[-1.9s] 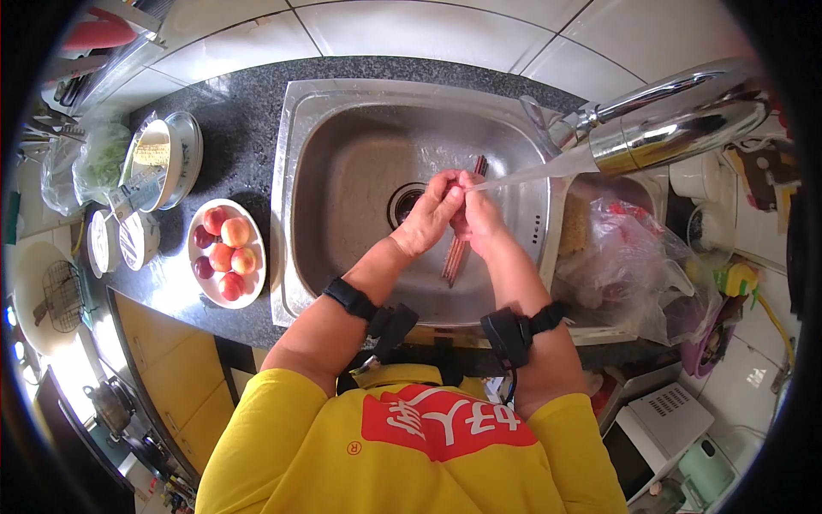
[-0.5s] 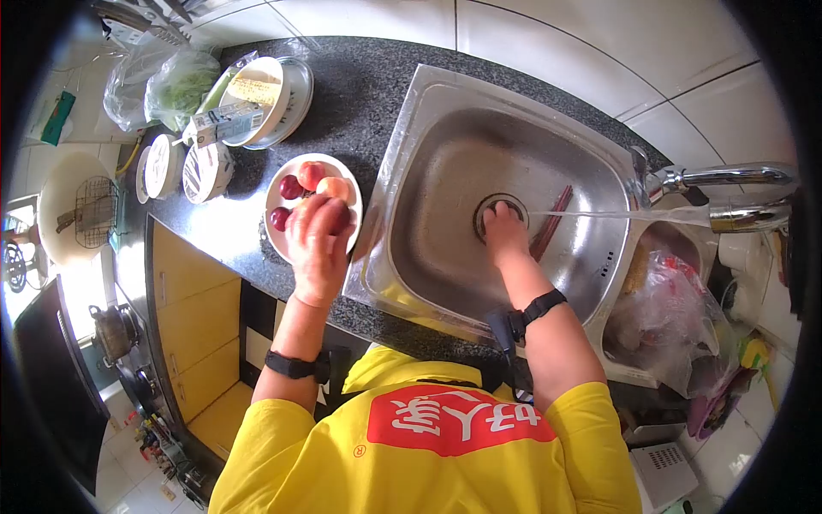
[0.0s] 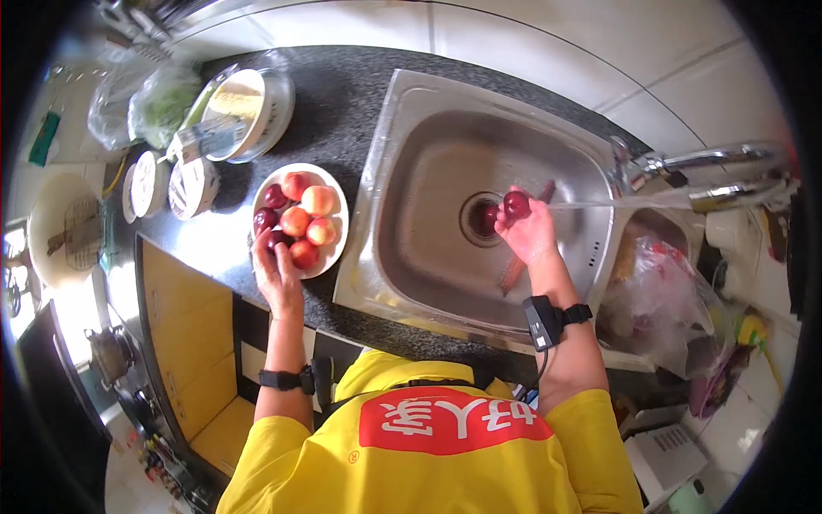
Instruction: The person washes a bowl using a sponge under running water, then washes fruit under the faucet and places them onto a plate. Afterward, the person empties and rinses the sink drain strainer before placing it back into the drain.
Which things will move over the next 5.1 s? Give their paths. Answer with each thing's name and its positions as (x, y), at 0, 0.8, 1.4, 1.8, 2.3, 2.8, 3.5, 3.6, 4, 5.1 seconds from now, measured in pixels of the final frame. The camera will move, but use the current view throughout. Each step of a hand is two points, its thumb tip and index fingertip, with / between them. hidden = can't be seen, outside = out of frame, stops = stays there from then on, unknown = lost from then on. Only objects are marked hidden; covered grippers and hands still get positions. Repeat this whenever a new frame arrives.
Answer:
dark purple plum: (516, 204) (531, 213) (527, 209) (529, 219) (528, 219) (526, 215) (465, 245) (451, 240) (270, 236) (273, 218)
dark red plum: hidden hidden hidden hidden hidden hidden hidden hidden (510, 200) (533, 211)
left hand: (282, 245)/(270, 232) (527, 186)/(539, 196) (523, 182)/(540, 195) (536, 196)/(538, 196) (533, 186)/(534, 199) (523, 185)/(528, 202) (469, 264)/(480, 249) (465, 261)/(475, 235) (280, 246)/(255, 226) (499, 236)/(502, 212)
right hand: (527, 197)/(514, 192) (535, 211)/(526, 202) (534, 190)/(533, 187) (540, 189)/(528, 218) (548, 188)/(526, 205) (545, 197)/(527, 233) (495, 227)/(489, 199) (493, 222)/(485, 204) (514, 199)/(512, 192) (547, 192)/(534, 212)

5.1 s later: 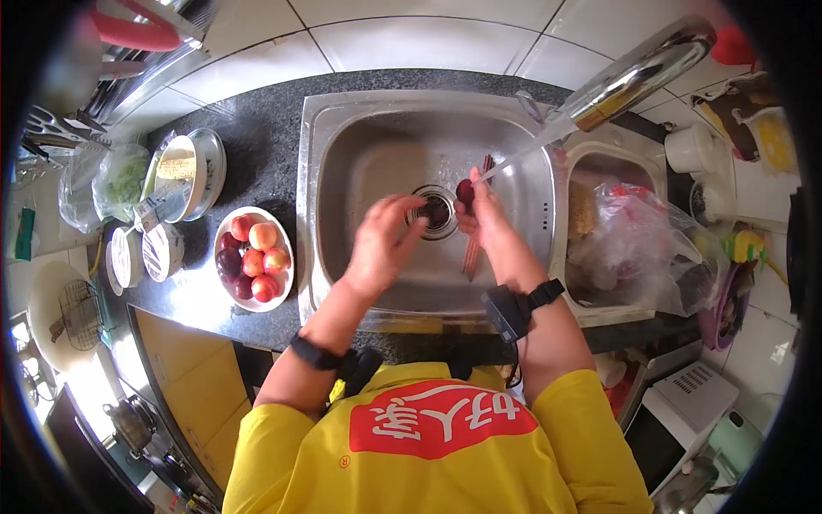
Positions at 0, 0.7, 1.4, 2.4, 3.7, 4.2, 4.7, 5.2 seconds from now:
dark red plum: (465, 191) (462, 184) (470, 193) (410, 203) (237, 252) stops
left hand: (422, 225)/(418, 201) (444, 168)/(446, 167) (461, 171)/(480, 170) (408, 180)/(412, 192) (245, 249)/(231, 237) (384, 211)/(375, 199) (461, 175)/(463, 178) (441, 196)/(446, 170)
right hand: (473, 169)/(468, 192) (457, 173)/(458, 177) (472, 168)/(464, 168) (453, 206)/(454, 200) (472, 172)/(466, 180) (447, 202)/(456, 178) (463, 199)/(472, 173) (468, 177)/(476, 177)

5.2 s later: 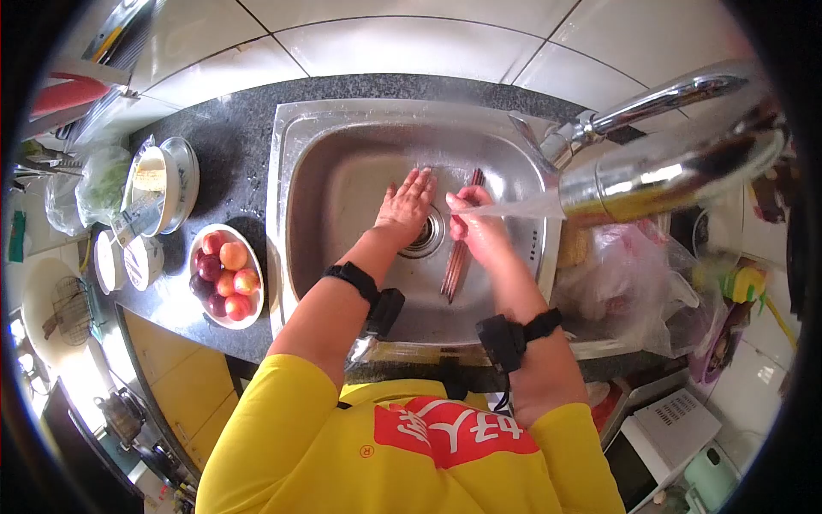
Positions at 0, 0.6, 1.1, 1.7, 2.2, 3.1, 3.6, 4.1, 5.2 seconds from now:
dark red plum: (462, 216) (438, 205) (435, 212) (450, 215) (437, 217) (457, 210) (460, 213) (449, 210) (401, 239)
left hand: (423, 214)/(430, 185) (404, 287)/(407, 276) (401, 252)/(408, 242) (397, 245)/(414, 238) (421, 186)/(447, 194) (466, 211)/(466, 198) (448, 193)/(467, 192) (454, 195)/(455, 190) (407, 255)/(415, 232)
right hand: (450, 200)/(460, 199) (435, 185)/(438, 183) (440, 179)/(437, 191) (454, 187)/(450, 201) (438, 189)/(431, 196) (473, 192)/(463, 231) (464, 186)/(457, 187) (456, 187)/(447, 178) (467, 211)/(468, 206)

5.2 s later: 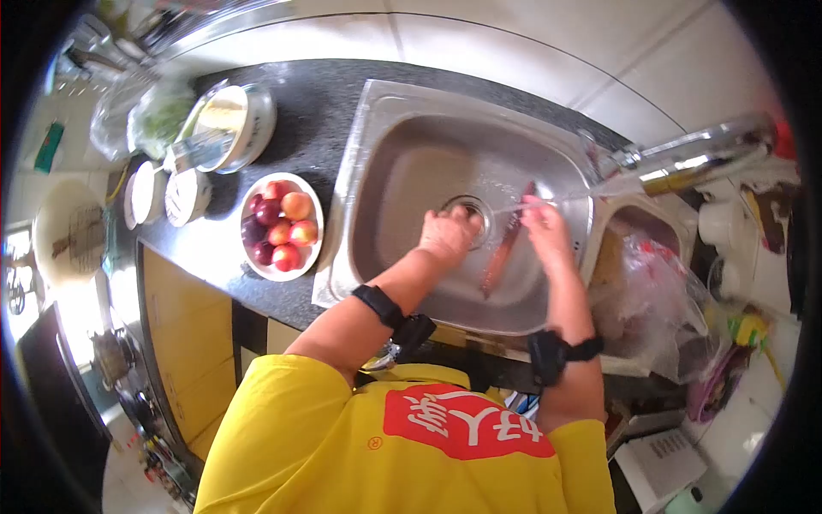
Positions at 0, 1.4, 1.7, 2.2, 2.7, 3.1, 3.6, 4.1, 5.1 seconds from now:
dark red plum: (459, 226) (276, 245) stops
metal drain strainer: (467, 216) (467, 216) (462, 222) (465, 228) (469, 227) (672, 255) (689, 355) (702, 336) (629, 354)
translucent plastic bag with red print: (652, 298) (652, 298) (652, 298) (652, 298) (652, 298) (652, 298) (660, 306) (649, 306) (642, 327)
left hand: (462, 242)/(473, 222) (281, 264)/(263, 231) (287, 259)/(271, 224) (294, 258)/(283, 228) (381, 264)/(393, 246) (566, 328)/(590, 321) (677, 331)/(697, 309) (657, 330)/(629, 329) (618, 395)/(624, 374)
right hand: (525, 212)/(524, 208) (458, 249)/(464, 226) (471, 240)/(472, 232) (475, 245)/(471, 244) (477, 244)/(471, 245) (656, 302)/(660, 300) (675, 376)/(677, 374) (685, 360)/(688, 356) (651, 345)/(640, 348)

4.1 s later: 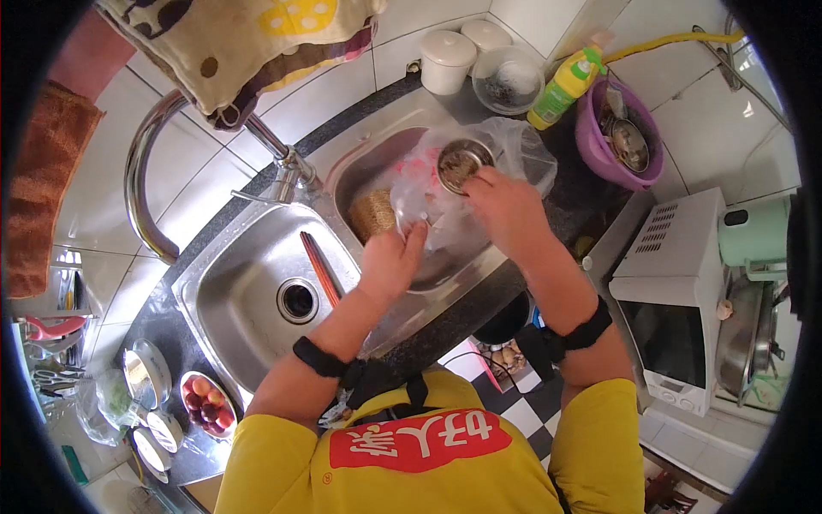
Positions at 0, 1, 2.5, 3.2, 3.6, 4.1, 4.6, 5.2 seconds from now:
metal drain strainer: (464, 166) (474, 246) (266, 269) (285, 296) (285, 296) (292, 290) (276, 301) (271, 329)
translucent plastic bag with red print: (465, 190) (474, 212) (439, 205) stops
left hand: (417, 223)/(409, 248) (444, 305)/(432, 285) (268, 350)/(275, 347) (270, 287)/(273, 296) (274, 305)/(276, 301) (268, 301)/(276, 299) (280, 326)/(276, 311) (238, 331)/(237, 326)
right hand: (477, 202)/(476, 196) (483, 217)/(480, 230) (276, 287)/(261, 258) (298, 301)/(292, 302) (296, 305)/(293, 302) (301, 279)/(303, 286) (276, 279)/(268, 295) (251, 322)/(261, 321)

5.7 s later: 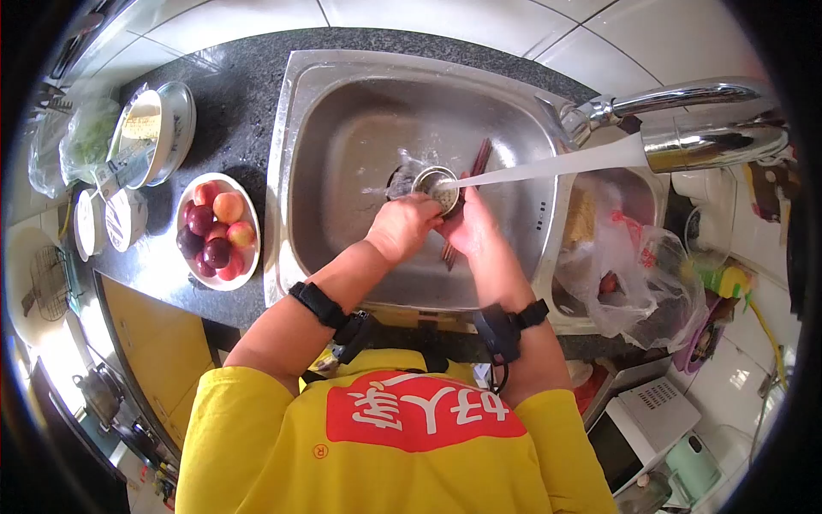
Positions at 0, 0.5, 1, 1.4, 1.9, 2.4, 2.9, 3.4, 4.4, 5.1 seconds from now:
metal drain strainer: (437, 191) (384, 167) (418, 197) (451, 205) (423, 194) stops
bunch of red-brown chopsticks: (466, 203) (466, 203) (495, 199) stops
white fruit plate: (218, 231) (218, 231) (218, 231) (218, 231) (218, 231) (218, 231) (218, 231) (219, 232) (236, 240) (320, 246)
left hand: (437, 221)/(437, 205) (362, 161)/(371, 170) (383, 158)/(406, 190) (444, 192)/(444, 202) (413, 222)/(420, 215) (411, 219)/(419, 211) (246, 250)/(237, 237) (205, 284)/(205, 274) (205, 288)/(208, 268) (271, 282)/(269, 257)
right hand: (462, 174)/(439, 174) (447, 239)/(451, 237) (480, 203)/(482, 206) (471, 178)/(451, 184) (445, 184)/(442, 181) (484, 183)/(497, 174) (465, 187)/(464, 175) (540, 146)/(540, 125) (208, 331)/(169, 266) (309, 287)/(301, 230)

